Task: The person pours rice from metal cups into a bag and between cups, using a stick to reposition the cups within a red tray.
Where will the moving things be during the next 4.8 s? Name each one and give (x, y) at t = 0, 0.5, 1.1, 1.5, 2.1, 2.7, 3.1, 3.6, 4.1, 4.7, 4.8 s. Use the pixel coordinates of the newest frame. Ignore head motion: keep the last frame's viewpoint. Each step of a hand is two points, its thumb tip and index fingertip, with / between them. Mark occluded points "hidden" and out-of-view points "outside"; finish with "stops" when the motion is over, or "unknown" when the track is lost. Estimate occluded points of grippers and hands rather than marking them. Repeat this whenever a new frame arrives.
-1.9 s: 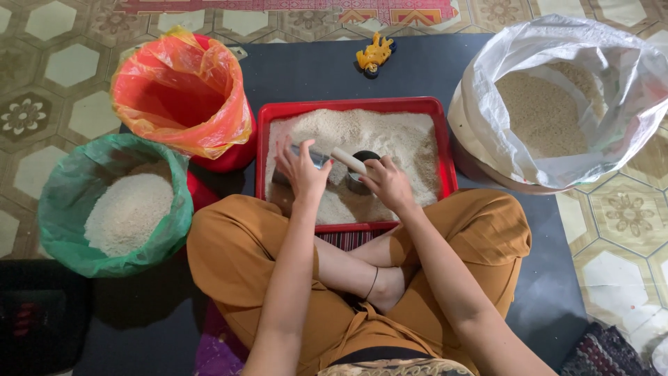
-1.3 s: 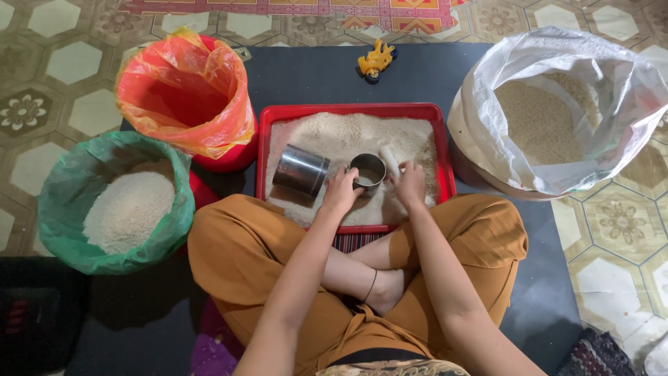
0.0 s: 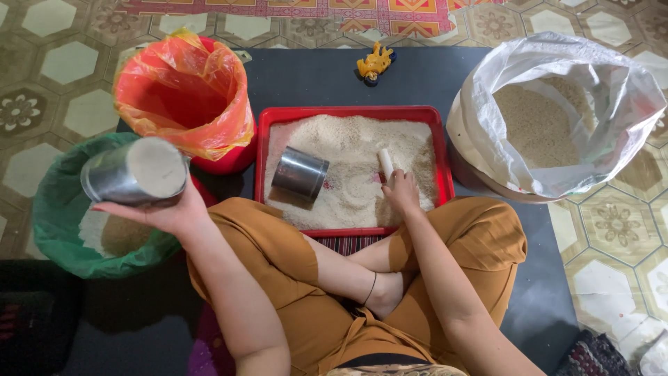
wide steel cup: (301, 173) (301, 173) (301, 173) (301, 173) (301, 173) (301, 173) (301, 173) (309, 167) (312, 168) (330, 165) (320, 151)
narrower steel cup: (136, 172) (129, 180) (134, 178) (135, 178) (135, 178) (309, 147) (376, 189) (369, 186) (383, 176) (385, 166) (387, 165)
white cylindrical stick: (388, 168) (387, 168) (391, 167) (392, 166) (398, 164) (409, 164) stops
left hand: (100, 210)/(103, 167) (101, 210)/(112, 181) (107, 209)/(115, 178) (108, 211)/(117, 183) (109, 214)/(116, 184) (305, 141)/(271, 130) (371, 206)/(359, 192) (331, 185)/(309, 157) (334, 183)/(309, 157) (344, 169)/(311, 144) (332, 162)/(296, 138)
right hand: (385, 188)/(395, 173) (384, 188)/(394, 173) (393, 186)/(397, 176) (396, 186)/(399, 174) (401, 179)/(408, 167) (402, 176)/(409, 160) (386, 173)/(385, 161) (357, 203)/(361, 197) (370, 185)/(377, 186) (394, 163)/(388, 163) (388, 168)/(385, 173)

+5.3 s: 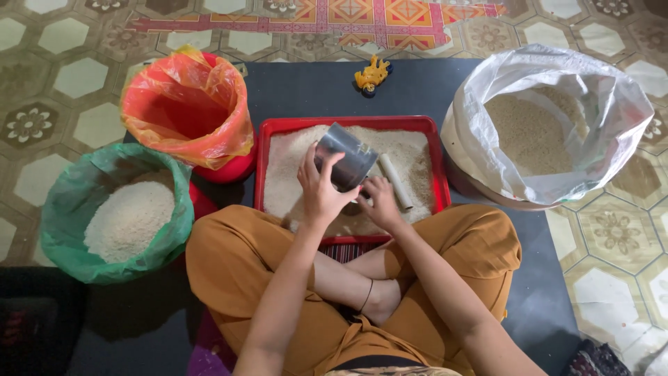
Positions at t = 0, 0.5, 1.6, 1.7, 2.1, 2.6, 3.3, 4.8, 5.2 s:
wide steel cup: (345, 156) (349, 151) (308, 178) (309, 179) (307, 185) stops
narrower steel cup: (356, 197) (357, 196) (357, 196) (357, 196) (357, 196) (361, 188) (241, 140) (179, 171) (357, 179)
white cylindrical stick: (395, 182) (391, 171) (356, 191) (355, 189) (368, 177) (384, 175) (385, 176) (395, 173) (400, 175)
left hand: (356, 188)/(344, 154) (361, 181)/(351, 160) (328, 192)/(303, 169) (329, 194)/(306, 171) (359, 195)/(350, 171) (362, 206)/(355, 198) (238, 147)/(207, 148) (138, 186)/(155, 166) (385, 190)/(353, 158)
right hand: (354, 197)/(360, 193) (388, 183)/(400, 175) (365, 203)/(365, 190) (364, 203)/(363, 188) (374, 191)/(378, 179) (385, 197)/(394, 181) (385, 198)/(394, 183) (403, 196)/(406, 186) (411, 198)/(413, 189)

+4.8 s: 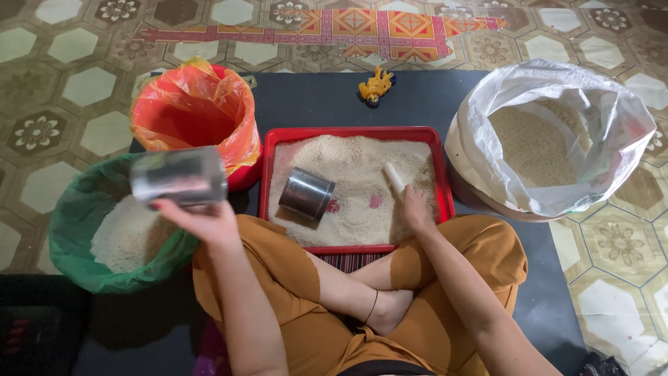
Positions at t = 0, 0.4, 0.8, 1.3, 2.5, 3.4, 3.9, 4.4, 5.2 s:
narrower steel cup: (178, 178) (359, 187) (371, 199) hidden (367, 203) stops
white cylindrical stick: (396, 181) (400, 183) (397, 175) (407, 191) stops
left hand: (136, 193)/(154, 172) (387, 198)/(355, 166) (380, 204)/(365, 188) (357, 170)/(354, 157) (472, 310)/(487, 322) (458, 306)/(474, 309) (456, 311)/(467, 314) (335, 185)/(327, 186) (358, 222)/(349, 215)
right hand: (403, 203)/(407, 193) (412, 205)/(413, 196) (387, 188)/(393, 175) (399, 182)/(375, 162) (414, 120)/(416, 122) (393, 124)/(395, 125) (380, 129)/(381, 128) (375, 219)/(373, 212) (361, 228)/(361, 225)

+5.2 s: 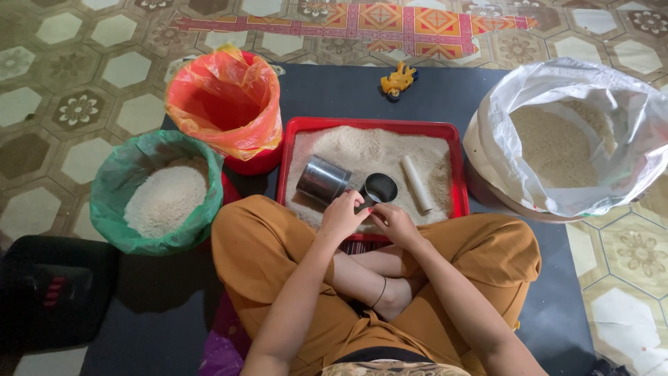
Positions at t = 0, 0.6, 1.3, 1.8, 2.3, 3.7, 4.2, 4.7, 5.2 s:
wide steel cup: (324, 180) (324, 180) (324, 180) (324, 180) (324, 180) (339, 177) (338, 167) (358, 152) (364, 154)
narrower steel cup: (378, 191) (378, 191) (378, 191) (378, 191) (378, 191) (410, 190) (397, 171) (379, 178) (373, 186)
left hand: (369, 211)/(361, 204) (365, 208)/(358, 203) (359, 204)/(354, 200) (361, 205)/(356, 199) (371, 204)/(369, 198) (359, 200)/(333, 168) (347, 177)/(310, 170) (370, 186)/(347, 147) (372, 189)/(361, 150)
right hand: (372, 218)/(372, 215) (371, 217)/(370, 215) (371, 217)/(370, 214) (370, 218)/(371, 216) (371, 221)/(375, 219) (404, 196)/(410, 203) (397, 184)/(398, 190) (371, 199)/(374, 200) (389, 188)/(390, 183)

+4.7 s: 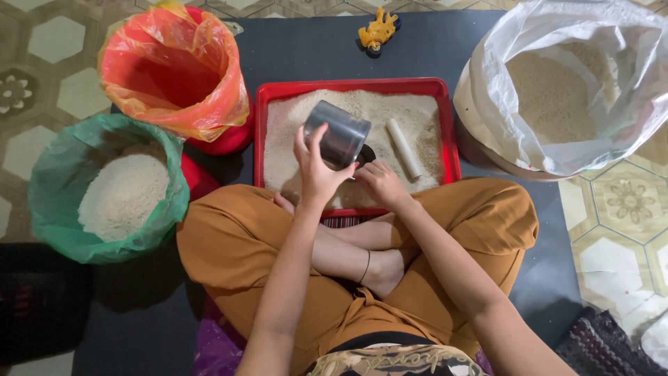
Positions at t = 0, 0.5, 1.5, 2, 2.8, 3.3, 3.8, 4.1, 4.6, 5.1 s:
wide steel cup: (337, 133) (345, 135) (313, 126) (296, 153) (295, 158) stops
narrower steel cup: (363, 159) (357, 169) (357, 169) (357, 169) (361, 157) (211, 128) (111, 179) (108, 187) (105, 187) (347, 145)
white cylindrical stick: (403, 148) (403, 148) (380, 136) (354, 172) (403, 153) (403, 155) (403, 157) (403, 157) (416, 148) (416, 148)
left hand: (354, 164)/(325, 124) (356, 168)/(341, 127) (337, 154)/(306, 122) (322, 170)/(297, 143) (378, 173)/(348, 137) (235, 128)/(159, 116) (78, 221)/(91, 183) (87, 221)/(100, 178) (82, 228)/(86, 191) (368, 156)/(339, 136)
right hand: (357, 178)/(360, 178) (375, 163)/(376, 158) (385, 159)/(391, 143) (376, 184)/(369, 169) (411, 168)/(417, 150) (413, 172)/(417, 161) (415, 175)/(418, 167) (415, 176)/(420, 166) (422, 161)/(429, 157) (412, 165)/(415, 142)

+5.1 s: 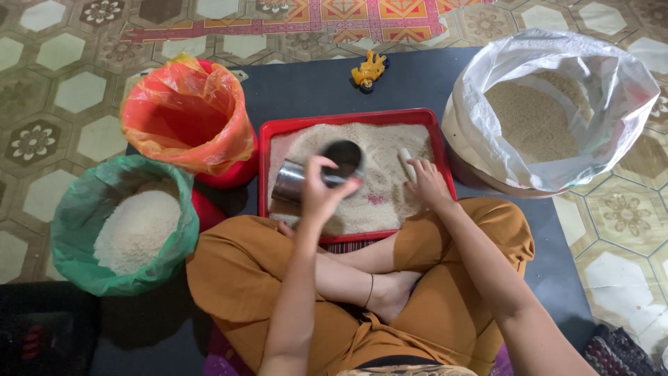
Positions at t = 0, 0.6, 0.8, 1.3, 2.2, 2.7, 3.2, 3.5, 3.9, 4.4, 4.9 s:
wide steel cup: (293, 182) (307, 170) (307, 168) (302, 150) (320, 165) (333, 159) (353, 153) (351, 150) (310, 156) (299, 173) (300, 181)
narrower steel cup: (341, 164) (362, 180) (361, 181) (374, 162) (391, 162) (369, 177) stops
white cylindrical stick: (409, 166) (420, 168) (420, 168) (420, 168) (420, 168) (420, 168) (407, 159) (403, 160) (381, 156) (359, 175) (389, 175)
left hand: (363, 175)/(335, 158) (330, 182)/(316, 162) (331, 183)/(305, 159) (319, 172)/(302, 145) (320, 169)/(287, 174) (356, 181)/(316, 152) (369, 182)/(355, 153) (367, 180)/(352, 153) (339, 173)/(304, 151) (324, 183)/(290, 161) (370, 198)/(360, 180)
right hand: (408, 184)/(409, 161) (383, 198)/(373, 184) (374, 200)/(371, 191) (379, 179)/(380, 176) (387, 175)/(387, 174) (377, 176)/(377, 171) (407, 180)/(418, 168) (408, 175)/(416, 168) (386, 172)/(394, 161) (368, 188)/(373, 176) (388, 184)/(397, 182)

